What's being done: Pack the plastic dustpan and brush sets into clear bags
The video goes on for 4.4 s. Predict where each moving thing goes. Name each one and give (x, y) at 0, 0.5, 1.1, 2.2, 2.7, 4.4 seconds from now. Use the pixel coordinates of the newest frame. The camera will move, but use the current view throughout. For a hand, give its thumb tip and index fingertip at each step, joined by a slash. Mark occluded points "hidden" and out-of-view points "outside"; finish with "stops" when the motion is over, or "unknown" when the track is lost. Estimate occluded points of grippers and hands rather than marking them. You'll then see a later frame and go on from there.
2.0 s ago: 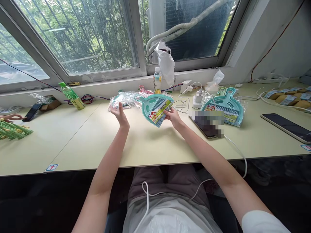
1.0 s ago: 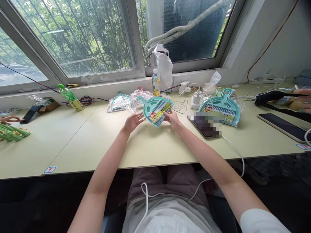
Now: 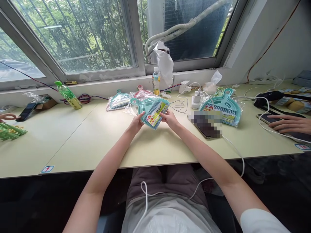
teal dustpan and brush set: (154, 111) (155, 108) (157, 106) (156, 107) (160, 103) (146, 110)
clear plastic bag: (140, 107) (147, 103) (152, 104) (155, 105) (160, 103) (146, 110)
left hand: (145, 112)/(146, 111) (148, 112)/(153, 113) (152, 114)/(147, 109) (155, 117)/(154, 113) (156, 114)/(158, 111) unknown
right hand: (157, 112)/(161, 111) (159, 110)/(163, 109) (160, 109)/(164, 109) (162, 109)/(164, 109) (166, 105)/(168, 105) (162, 114)/(158, 111)

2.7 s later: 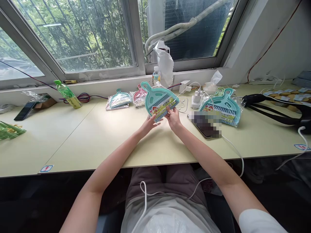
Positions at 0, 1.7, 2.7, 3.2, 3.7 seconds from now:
teal dustpan and brush set: (160, 102) (148, 109) (152, 113) (152, 110) (157, 108)
clear plastic bag: (160, 102) (148, 110) (152, 114) (152, 111) (157, 108)
right hand: (166, 105)/(168, 105) (161, 113)/(157, 111) (163, 110)/(162, 112) (163, 110)/(164, 108) (166, 111)/(167, 107)

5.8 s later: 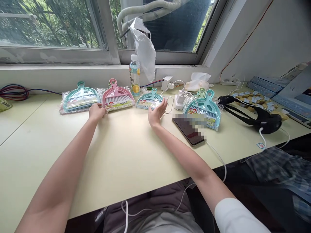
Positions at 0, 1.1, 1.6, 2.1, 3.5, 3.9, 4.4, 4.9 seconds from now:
pink dustpan: (117, 96) (123, 120) (119, 119) (116, 113) (120, 129) (136, 111) (126, 120) (129, 128)
pink brush with white bristles: (117, 97) (123, 121) (119, 122) (114, 115) (118, 129) (136, 111) (128, 122) (131, 133)
colorful paper label: (119, 105) (121, 129) (121, 134) (124, 123) (132, 125) (145, 112) (150, 124) hidden
clear plastic bag: (118, 99) (122, 123) (120, 124) (118, 116) (116, 125) (69, 122) (75, 123) (75, 123)
left hand: (106, 111)/(103, 108) (106, 127)/(102, 121) (113, 118)/(115, 116) unknown
right hand: (152, 108)/(162, 98) (135, 118)/(136, 110) (135, 117)/(132, 106) (130, 117)/(133, 119) (134, 122)/(131, 113) (148, 109)/(149, 105) (147, 120)/(146, 112) (134, 117)/(136, 113)

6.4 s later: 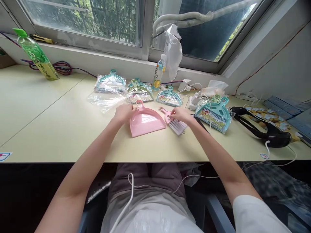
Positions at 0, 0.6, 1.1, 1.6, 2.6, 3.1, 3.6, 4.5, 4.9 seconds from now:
pink dustpan: (146, 121) (157, 124) (160, 125) (159, 126) (153, 108) (143, 101) (142, 101) (140, 100) (142, 97)
pink brush with white bristles: (174, 122) (169, 116) (160, 124) (160, 125) (153, 110) (144, 103) (143, 102) (141, 99) (142, 97)
colorful paper label: hidden hidden hidden hidden (169, 122) (171, 118) (170, 116) (149, 106) (149, 104)
left hand: (137, 108)/(133, 114) (143, 113)/(137, 117) (145, 120)/(148, 109) (144, 117)/(148, 116) (149, 111)/(148, 102) (136, 98)/(138, 97) unknown
right hand: (169, 117)/(171, 117) (164, 112)/(166, 111) (152, 117)/(153, 116) (152, 119)/(154, 117) (161, 96)/(160, 99) (166, 112)/(166, 109) (164, 110)/(164, 110) (150, 102)/(155, 95) (147, 102)/(146, 102)

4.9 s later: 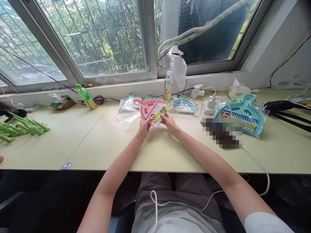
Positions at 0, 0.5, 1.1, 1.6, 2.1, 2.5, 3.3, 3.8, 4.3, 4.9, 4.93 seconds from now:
pink dustpan: (155, 111) (164, 114) (166, 114) (162, 120) (158, 118) (160, 118) (162, 113) (163, 112) (165, 109) stops
pink brush with white bristles: (155, 110) (164, 113) (166, 113) (162, 118) (159, 117) (160, 117) (162, 112) (163, 110) (165, 108) stops
colorful paper label: (160, 116) (171, 116) (174, 116) (170, 121) (166, 120) (167, 119) (167, 116) (169, 115) (171, 113) (173, 112) (173, 113)
clear plastic bag: (127, 119) (126, 119) (139, 107) (132, 121) (135, 108) (139, 107) (157, 107) (162, 107) (165, 107) (169, 107) (169, 108)
left hand: (154, 117)/(149, 110) (144, 116)/(141, 108) (136, 117)/(144, 115) (146, 122)/(145, 119) (143, 113)/(145, 113) (140, 112)/(142, 112) (152, 111)/(154, 109) (158, 115)/(160, 111) (165, 120)/(167, 116) (165, 118)/(164, 113) (165, 118)/(164, 113)
right hand: (160, 114)/(159, 114) (171, 116)/(171, 115) (173, 116)/(173, 115) (168, 120)/(168, 118) (165, 119)/(166, 117) (166, 118)/(166, 116) (166, 116)/(168, 116) (167, 115)/(169, 115) (168, 113)/(170, 114) stops

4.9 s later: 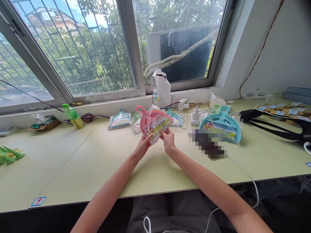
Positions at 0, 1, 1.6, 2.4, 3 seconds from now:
pink dustpan: (155, 124) (145, 129) (148, 130) (153, 127) (150, 128)
pink brush with white bristles: (155, 123) (145, 127) (148, 129) (153, 126) (150, 128)
colorful paper label: (159, 129) (148, 134) (151, 135) (154, 132) (151, 135)
clear plastic bag: (155, 124) (146, 130) (149, 131) (154, 128) (150, 130)
right hand: (158, 128)/(160, 127) (160, 131)/(157, 129) (161, 129)/(160, 130) (164, 130)/(164, 127) (159, 132)/(159, 129)

